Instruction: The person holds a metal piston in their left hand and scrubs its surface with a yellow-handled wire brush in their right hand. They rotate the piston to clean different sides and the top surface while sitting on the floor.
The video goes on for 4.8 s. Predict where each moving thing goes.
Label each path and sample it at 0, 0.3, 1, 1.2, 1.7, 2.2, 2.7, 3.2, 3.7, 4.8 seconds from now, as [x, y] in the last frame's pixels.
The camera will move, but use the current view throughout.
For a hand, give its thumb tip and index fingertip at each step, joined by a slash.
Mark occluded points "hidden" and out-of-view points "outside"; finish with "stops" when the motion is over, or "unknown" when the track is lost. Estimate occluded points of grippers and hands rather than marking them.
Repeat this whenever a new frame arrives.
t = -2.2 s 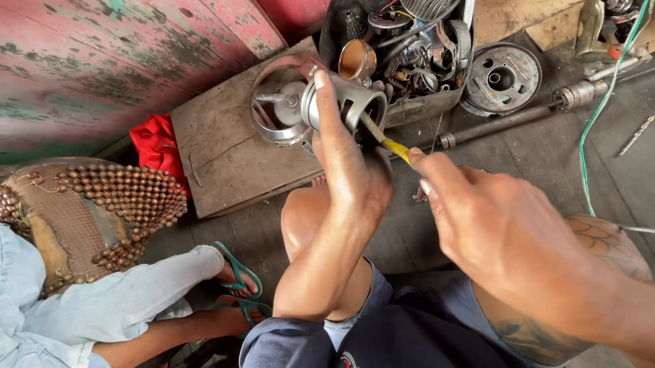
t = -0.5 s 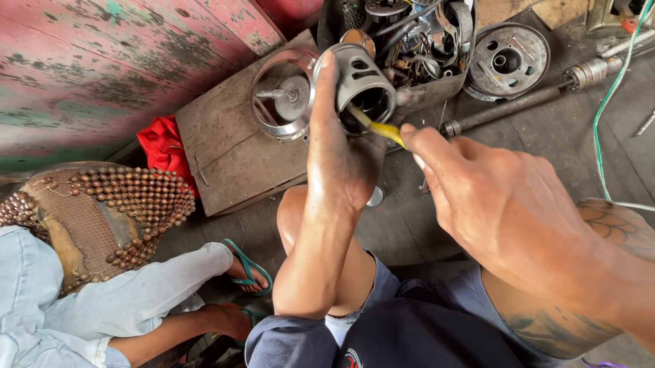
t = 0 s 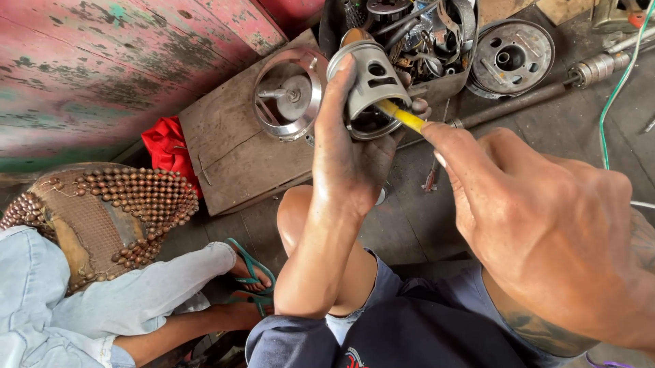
silver metal piston: [368, 86] [379, 98] [378, 97] [377, 94] [385, 97] [366, 93] [373, 93] [381, 97] [393, 111] [393, 111]
yellow-handled wire brush: [411, 121] [412, 122] [420, 129] [419, 129] [429, 127] [425, 133] [415, 135] [415, 142] [425, 138] [438, 146]
left hand: [350, 61]/[379, 63] [360, 69]/[392, 74] [354, 73]/[387, 69] [366, 72]/[393, 79] [369, 75]/[405, 76] [346, 72]/[366, 51] [362, 70]/[379, 73] [366, 74]/[382, 77] [379, 85]/[403, 89] [382, 89]/[404, 85]
right hand: [450, 149]/[433, 129] [458, 162]/[451, 146] [467, 175]/[460, 156] [462, 169]/[454, 149] [466, 159]/[469, 147] [479, 173]/[460, 159] [468, 169]/[449, 159] [454, 171]/[454, 165] [472, 180]/[462, 168] [475, 183]/[470, 172]

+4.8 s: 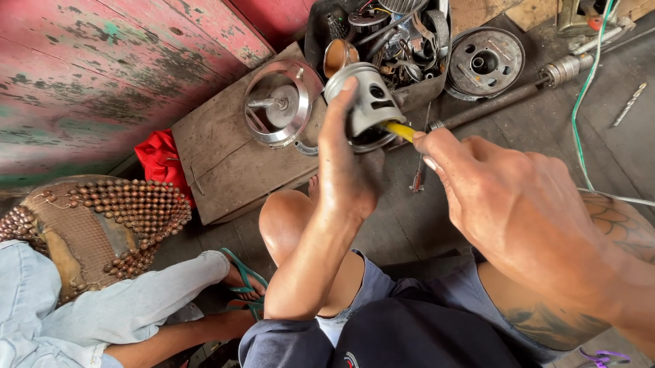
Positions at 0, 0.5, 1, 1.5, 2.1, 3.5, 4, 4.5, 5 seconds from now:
silver metal piston: [364, 103] [358, 99] [349, 99] [375, 100] [380, 110] [353, 113] [361, 125] [354, 128] [333, 123]
yellow-handled wire brush: [405, 132] [398, 137] [403, 139] [413, 126] [417, 136] [417, 148] [407, 155] [407, 163] [397, 160]
left hand: [352, 82]/[373, 80] [347, 80]/[356, 78] [335, 80]/[355, 78] [368, 86]/[381, 75] [370, 88]/[388, 93] [335, 89]/[351, 84] [341, 121]/[364, 106] [337, 124]/[344, 108] [315, 116]/[325, 108]
right hand: [441, 164]/[436, 154] [436, 164]/[430, 153] [442, 167]/[429, 151] [441, 166]/[429, 136] [460, 168]/[442, 146] [448, 168]/[442, 150] [418, 171]/[413, 153] [410, 174]/[410, 168] [424, 184]/[415, 172]

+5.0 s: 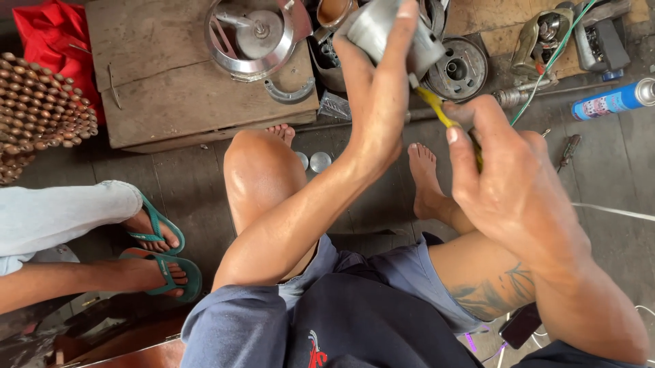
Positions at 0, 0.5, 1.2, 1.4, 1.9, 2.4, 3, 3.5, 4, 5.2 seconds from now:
silver metal piston: [396, 39] [402, 37] [411, 48] [401, 49] [394, 55] [397, 46] [393, 41] [384, 32] [386, 31] [412, 58]
yellow-handled wire brush: [438, 106] [436, 101] [454, 106] [441, 108] [432, 112] [435, 106] [436, 105] [429, 109] [478, 119] [424, 102]
left hand: [402, 13]/[379, 24] [409, 15]/[384, 27] [422, 33]/[392, 31] [410, 35]/[384, 39] [396, 33]/[381, 48] [404, 19]/[386, 31] [396, 18]/[378, 29] [386, 5]/[369, 25] outside/[373, 8] [438, 31]/[437, 58]
right hand: [461, 136]/[451, 124] [454, 134]/[445, 120] [463, 118]/[461, 101] [461, 131]/[463, 126] [455, 142]/[449, 132] [452, 134]/[445, 118] [458, 132]/[452, 117] [454, 143]/[459, 132] [509, 145]/[500, 119] [442, 142]/[431, 113]

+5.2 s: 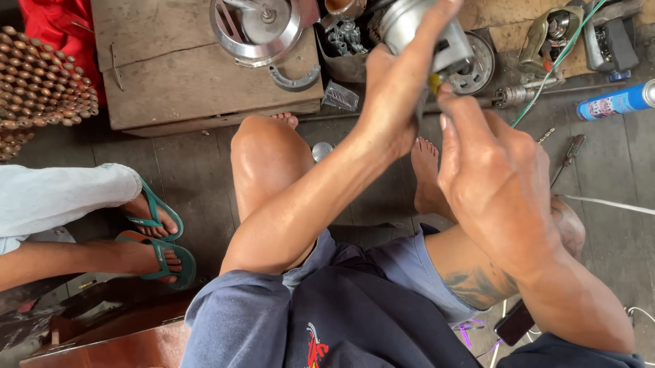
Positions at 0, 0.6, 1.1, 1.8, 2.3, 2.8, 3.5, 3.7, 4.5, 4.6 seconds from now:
silver metal piston: [427, 36] [421, 30] [421, 33] [439, 35] [439, 40] [437, 48] [400, 15] [411, 10] [419, 17] [426, 19]
yellow-handled wire brush: [436, 84] [434, 78] [437, 95] [443, 88] [455, 93] [448, 85] [469, 108] [512, 121] [453, 83] [453, 74]
left hand: [456, 6]/[451, 38] outside/[439, 31] outside/[446, 25] [468, 11]/[462, 41] [472, 16]/[460, 44] [466, 15]/[460, 47] outside outside outside/[432, 11] outside/[441, 14]
right hand: [452, 126]/[442, 95] [451, 114]/[440, 87] [464, 133]/[450, 113] [463, 133]/[452, 104] [468, 114]/[458, 95] [463, 117]/[453, 95] [498, 147]/[480, 114] [537, 155]/[536, 123] [478, 131]/[465, 106] [470, 121]/[459, 89]

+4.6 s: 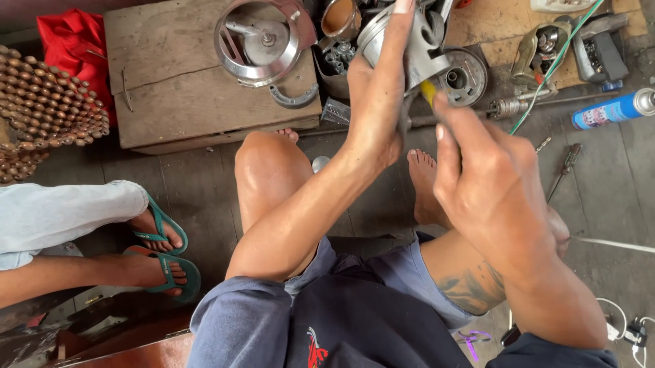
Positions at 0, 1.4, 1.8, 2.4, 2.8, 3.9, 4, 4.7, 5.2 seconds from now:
silver metal piston: [403, 45] [384, 49] [388, 49] [389, 52] [397, 58] [410, 62] [390, 57] [474, 37] [404, 66]
yellow-handled wire brush: [430, 93] [425, 105] [427, 104] [425, 108] [427, 105] [430, 94] [429, 116] [592, 89] [480, 89]
left hand: [406, 11]/[418, 40] [371, 7]/[358, 52] [381, 11]/[389, 49] [377, 15]/[403, 44] [387, 19]/[408, 47] [406, 26]/[414, 57] [384, 25]/[400, 48] [527, 75]/[503, 19] [414, 105]/[422, 22]
right hand: [449, 135]/[437, 106] [440, 127]/[428, 104] [430, 119]/[422, 97] [437, 133]/[425, 114] [435, 128]/[422, 109] [442, 131]/[434, 115] [454, 151]/[431, 129] [647, 129]/[608, 109] [492, 94]/[501, 109]

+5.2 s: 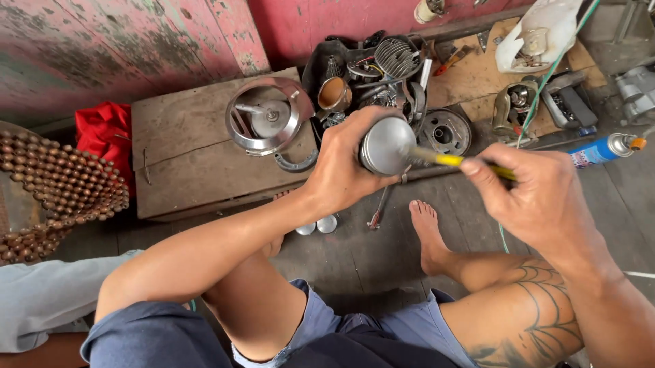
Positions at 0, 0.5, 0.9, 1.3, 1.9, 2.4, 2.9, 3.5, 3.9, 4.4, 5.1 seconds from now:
silver metal piston: [388, 146] [380, 164] [382, 173] [380, 170] [385, 169] [379, 162] [375, 152] [374, 175] stops
yellow-handled wire brush: [455, 160] [442, 166] [420, 197] [417, 198] [435, 184] [429, 197] [439, 190] [440, 174] [437, 175] [436, 176] [424, 194]
left hand: [401, 176]/[398, 114] [396, 174]/[393, 133] [385, 181]/[395, 143] [388, 175]/[395, 145] [382, 180]/[400, 141] [399, 172]/[395, 134] [398, 185]/[391, 123] [358, 113]/[398, 158] [371, 125]/[388, 167] [372, 129]/[390, 164] [375, 139]/[378, 165]
right hand: [465, 165]/[476, 175] [451, 169]/[462, 175] [435, 192]/[450, 190] [426, 201]/[440, 201] [443, 188]/[459, 190] [440, 203]/[450, 201] [451, 196]/[462, 200] [453, 180]/[459, 183] [446, 179]/[452, 180] [441, 179]/[447, 186] [429, 196]/[435, 198]

